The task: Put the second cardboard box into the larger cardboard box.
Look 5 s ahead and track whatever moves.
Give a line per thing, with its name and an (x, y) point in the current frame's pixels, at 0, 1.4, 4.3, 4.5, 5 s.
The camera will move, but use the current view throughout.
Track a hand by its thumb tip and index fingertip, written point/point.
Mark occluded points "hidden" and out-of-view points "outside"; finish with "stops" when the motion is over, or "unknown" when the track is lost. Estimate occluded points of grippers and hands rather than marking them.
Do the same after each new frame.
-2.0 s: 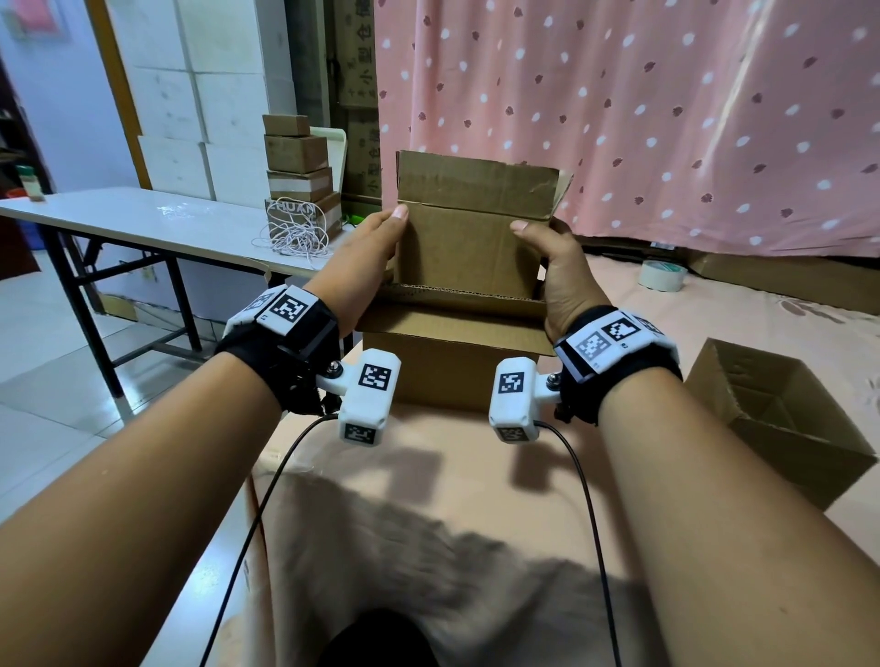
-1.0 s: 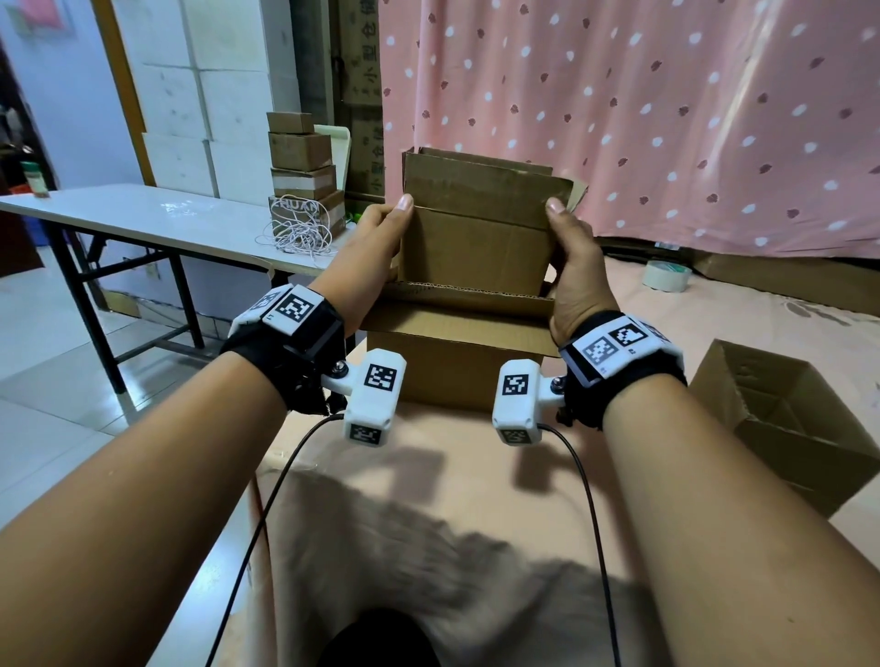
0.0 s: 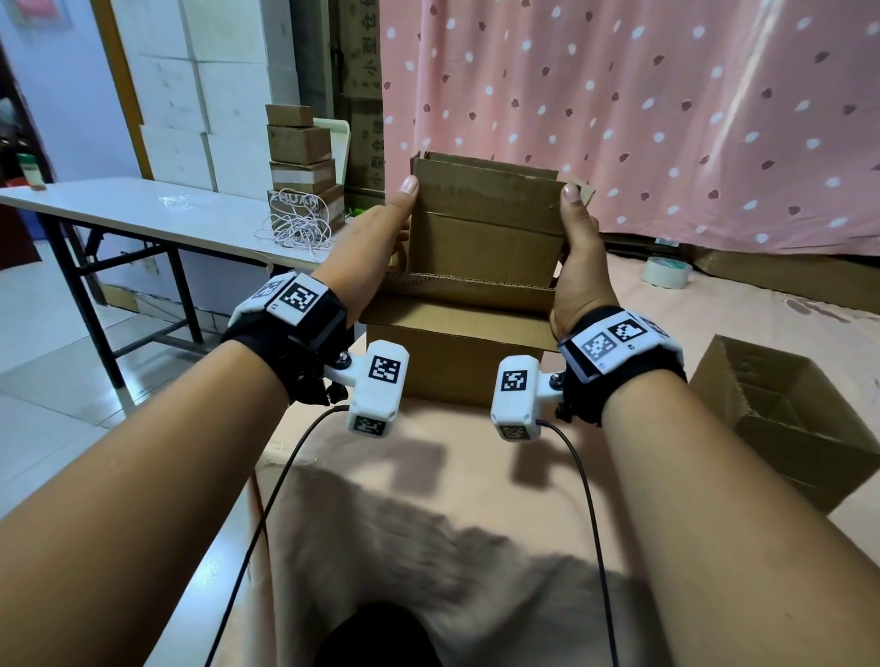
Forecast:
medium brown cardboard box: (487, 234) (484, 239) (472, 250) (470, 252) (456, 250)
left hand: (419, 175)/(433, 218) (412, 164)/(431, 200) (387, 240)/(398, 232) (398, 224)/(396, 215) (381, 246)/(392, 196)
right hand: (560, 179)/(539, 206) (564, 206)/(558, 214) (527, 250)/(520, 237) (524, 261)/(518, 239) (509, 266)/(502, 243)

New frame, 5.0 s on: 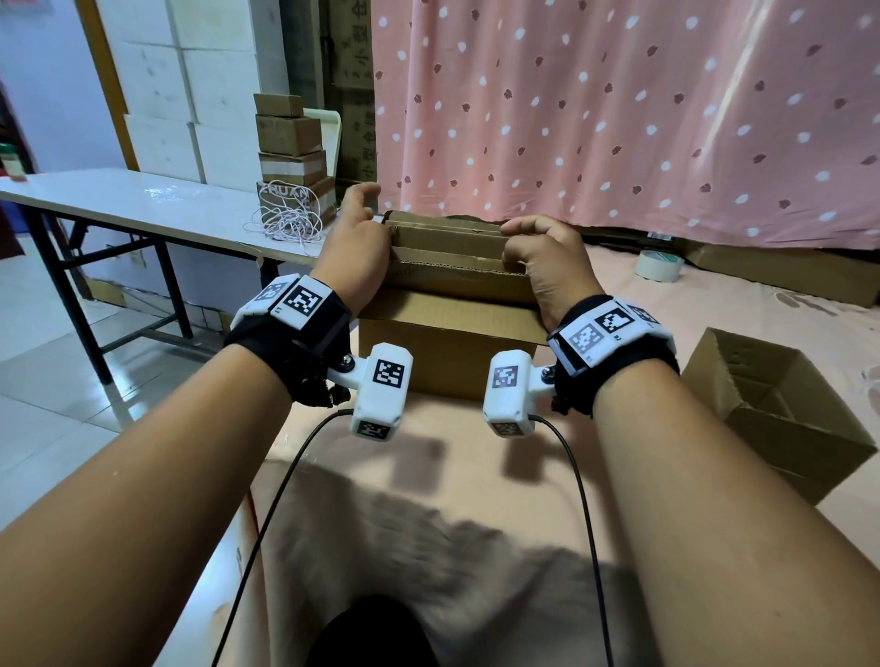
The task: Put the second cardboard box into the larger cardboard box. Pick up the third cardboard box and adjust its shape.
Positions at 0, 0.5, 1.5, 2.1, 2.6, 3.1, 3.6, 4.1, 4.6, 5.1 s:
medium brown cardboard box: (448, 242) (451, 243) (472, 247) stops
small brown cardboard box: (773, 411) (773, 411) (773, 411) (773, 411) (753, 457) (791, 488) (785, 490) (812, 477) (804, 486) (802, 503)
left hand: (372, 238)/(383, 187) (386, 238)/(423, 234) (533, 211)/(527, 194) (641, 343)/(667, 319) (660, 369)/(653, 326) (673, 405)/(677, 350) (670, 394)/(656, 367) (660, 426)/(645, 356) (702, 460)/(640, 374) (638, 449)/(661, 441)
right hand: (502, 259)/(494, 236) (491, 272)/(491, 270) (574, 258)/(594, 233) (665, 364)/(700, 340) (665, 360)/(666, 255) (677, 403)/(645, 285) (676, 404)/(651, 291) (689, 409)/(648, 309) (701, 409)/(636, 328) (664, 390)/(609, 370)

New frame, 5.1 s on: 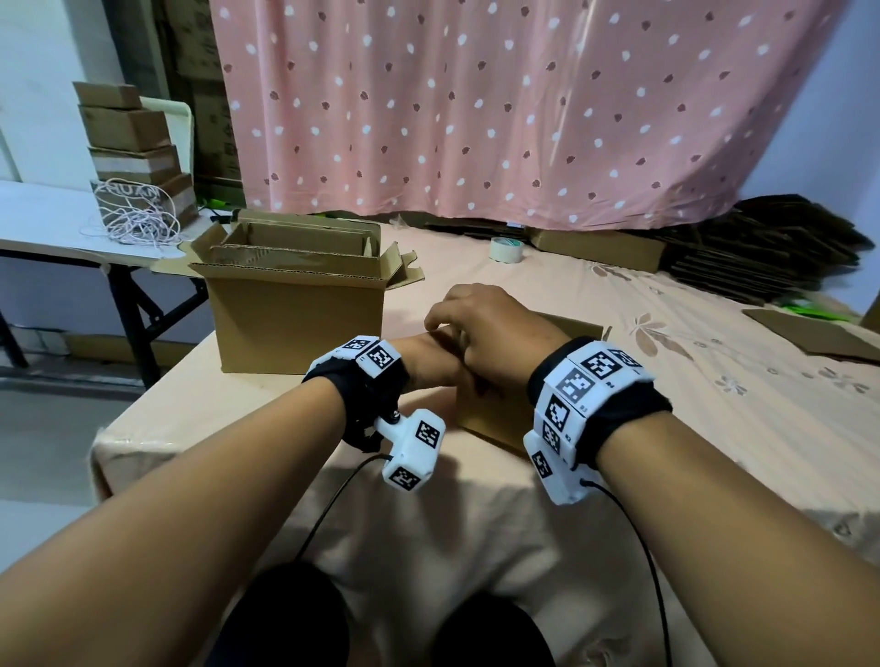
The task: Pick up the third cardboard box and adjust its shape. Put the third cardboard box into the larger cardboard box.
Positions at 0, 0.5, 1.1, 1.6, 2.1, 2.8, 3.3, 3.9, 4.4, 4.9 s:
small brown cardboard box: (512, 391) (452, 233) (291, 90) (245, 115) (262, 176) (282, 198) (291, 210) (289, 213) stops
left hand: (461, 390)/(473, 380) (469, 293)/(447, 228) (326, 155)/(294, 117) (252, 131)/(259, 133) (265, 180)/(257, 163) (270, 216)/(255, 171) (268, 220)/(250, 191) (269, 229)/(244, 151) (260, 240)/(227, 149) (260, 241)/(241, 157)
right hand: (463, 339)/(426, 330) (451, 242)/(471, 156) (380, 175)/(427, 129) (296, 150)/(346, 167) (305, 199)/(333, 221) (323, 220)/(343, 226) (329, 242)/(349, 224) (328, 252)/(376, 166) (328, 248)/(370, 170) (322, 245)/(363, 174)

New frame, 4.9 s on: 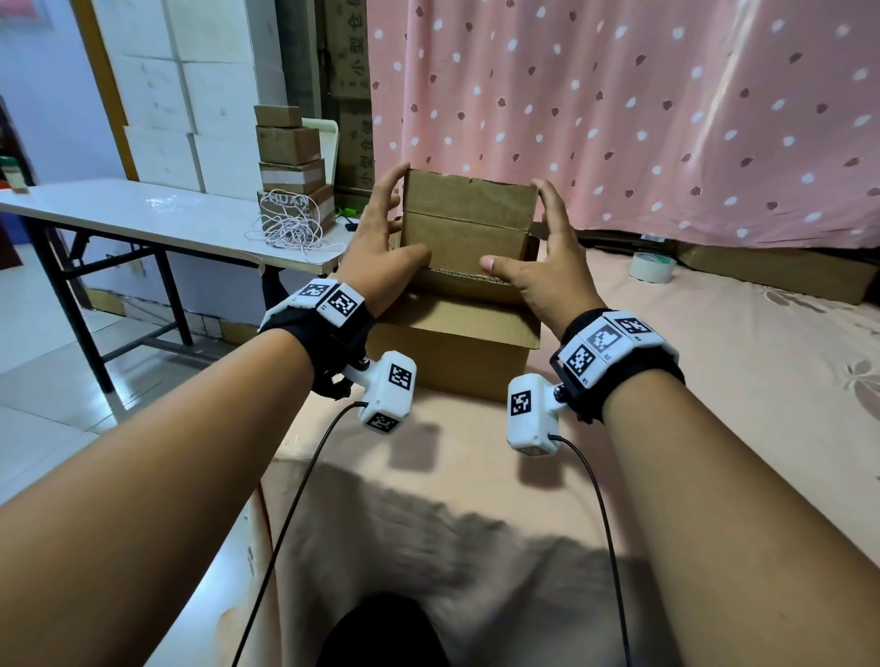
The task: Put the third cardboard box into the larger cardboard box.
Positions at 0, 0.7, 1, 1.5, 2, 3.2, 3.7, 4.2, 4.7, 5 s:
medium brown cardboard box: (472, 236) (472, 236) (472, 236) (472, 236) (472, 236) (472, 236) (472, 236) (483, 238) (488, 234) (491, 238)
small brown cardboard box: (466, 231) (467, 234) (466, 236) (464, 241) (462, 248) (465, 253) (465, 253) (484, 253) (488, 252) (492, 254)
large brown cardboard box: (451, 341) (451, 341) (451, 341) (451, 341) (451, 341) (451, 341) (445, 323) (469, 329) (474, 328) (481, 329)
left hand: (421, 253)/(412, 164) (415, 250)/(413, 174) (410, 247)/(408, 182) (405, 247)/(405, 201) (407, 260)/(411, 257) (353, 180)/(293, 174) (303, 219)/(338, 244) (423, 232)/(395, 258) (441, 244)/(400, 245) (452, 275)/(417, 246)
right hand: (482, 259)/(535, 180) (483, 254)/(529, 190) (484, 250)/(524, 191) (491, 252)/(524, 205) (491, 254)/(502, 255) (563, 255)/(636, 250) (518, 285)/(529, 261) (596, 247)/(544, 260) (580, 248)/(563, 263) (537, 269)/(577, 243)

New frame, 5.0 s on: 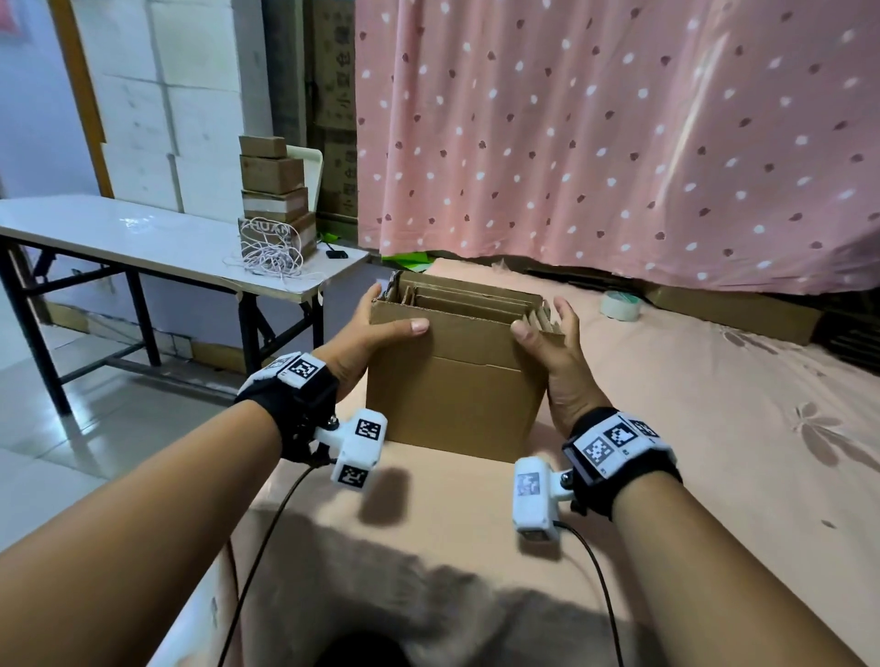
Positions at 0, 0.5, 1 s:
medium brown cardboard box: (467, 303) (475, 307) (519, 299)
small brown cardboard box: (469, 304) (477, 308) (521, 302)
large brown cardboard box: (457, 380) (463, 387) (505, 388)
left hand: (430, 326)/(398, 290) (434, 330)/(412, 308) (472, 326)/(441, 292)
right hand: (511, 324)/(549, 295) (513, 337)/(535, 309) (567, 335)/(584, 306)

